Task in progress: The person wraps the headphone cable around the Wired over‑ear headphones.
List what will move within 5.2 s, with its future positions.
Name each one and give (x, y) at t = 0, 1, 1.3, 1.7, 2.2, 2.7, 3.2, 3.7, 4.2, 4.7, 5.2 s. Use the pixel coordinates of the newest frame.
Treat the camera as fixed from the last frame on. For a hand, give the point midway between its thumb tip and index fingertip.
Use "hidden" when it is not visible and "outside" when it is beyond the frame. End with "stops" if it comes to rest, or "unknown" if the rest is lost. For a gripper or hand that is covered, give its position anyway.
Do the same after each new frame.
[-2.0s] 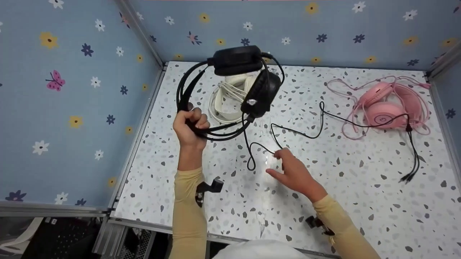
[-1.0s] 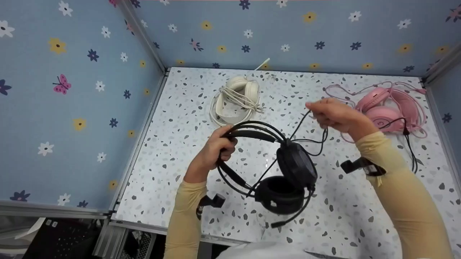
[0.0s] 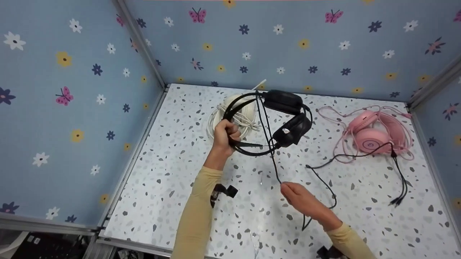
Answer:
black wired headphones: (272, 121) (279, 153) (282, 146) (276, 135) (278, 152) (280, 171) (279, 149) (270, 145) (276, 164) (280, 181) (279, 163)
left hand: (226, 123) (243, 137) (244, 136) (233, 133) (233, 139) (240, 149) (236, 143) (226, 141) (232, 150) (240, 155) (238, 149)

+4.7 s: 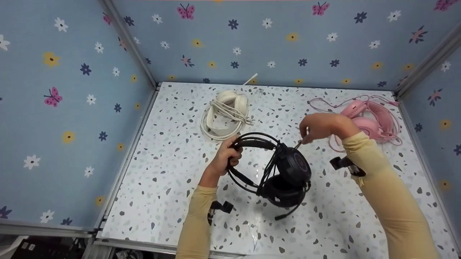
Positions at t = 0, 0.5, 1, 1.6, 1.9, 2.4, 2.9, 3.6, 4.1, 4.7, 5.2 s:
black wired headphones: (275, 171) (273, 154) (270, 140) (272, 143) (266, 146) (260, 145) (264, 146) (260, 144) (255, 143) (242, 134) (262, 127)
left hand: (235, 148) (232, 142) (228, 140) (233, 146) (228, 149) (223, 151) (227, 151) (223, 151) (219, 149) (207, 144) (229, 137)
right hand: (296, 139) (278, 130) (267, 146) (262, 150) (263, 153) (262, 148) (257, 148) (264, 148) (264, 154) (265, 160) (276, 132)

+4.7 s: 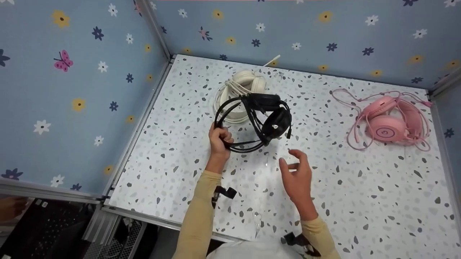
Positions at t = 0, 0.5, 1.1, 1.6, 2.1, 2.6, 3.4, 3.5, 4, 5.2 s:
black wired headphones: (256, 120) (279, 115) (291, 98) (293, 104) stops
left hand: (219, 127) (243, 121) (262, 112) (264, 117) (258, 121) (250, 140) (250, 166) (251, 167) (253, 171) (263, 175)
right hand: (279, 151) (293, 122) (303, 97) (306, 99) (306, 105) (319, 133) (386, 123) (382, 121) (377, 121) (375, 131)

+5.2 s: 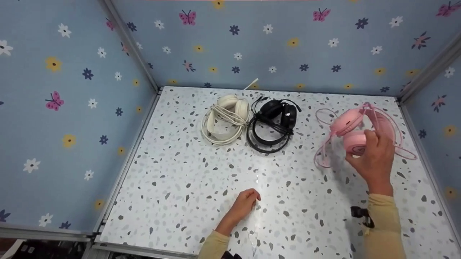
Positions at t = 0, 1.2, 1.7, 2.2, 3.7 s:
pink wired headphones: (362, 132) (284, 147) (282, 149) (287, 148) (259, 135)
left hand: (253, 192) (253, 144) (253, 155) unknown

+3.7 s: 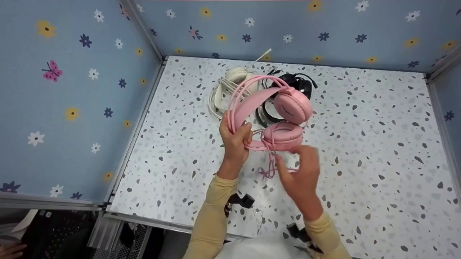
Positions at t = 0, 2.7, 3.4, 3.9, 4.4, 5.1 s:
pink wired headphones: (272, 115) (208, 110) (245, 140) (276, 154) (275, 153) (269, 124)
left hand: (241, 118) (158, 113) (193, 128) (230, 133) (231, 135) (224, 114)

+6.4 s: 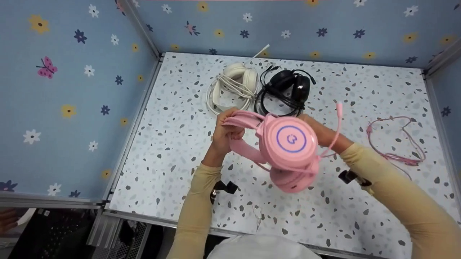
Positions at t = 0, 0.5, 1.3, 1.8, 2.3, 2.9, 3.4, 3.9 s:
pink wired headphones: (277, 147) (262, 104) (287, 137) (276, 170) (264, 118) (276, 133) (282, 151) (277, 175)
left hand: (234, 121) (216, 109) (249, 118) (237, 137) (219, 112) (231, 117) (243, 129) (234, 142)

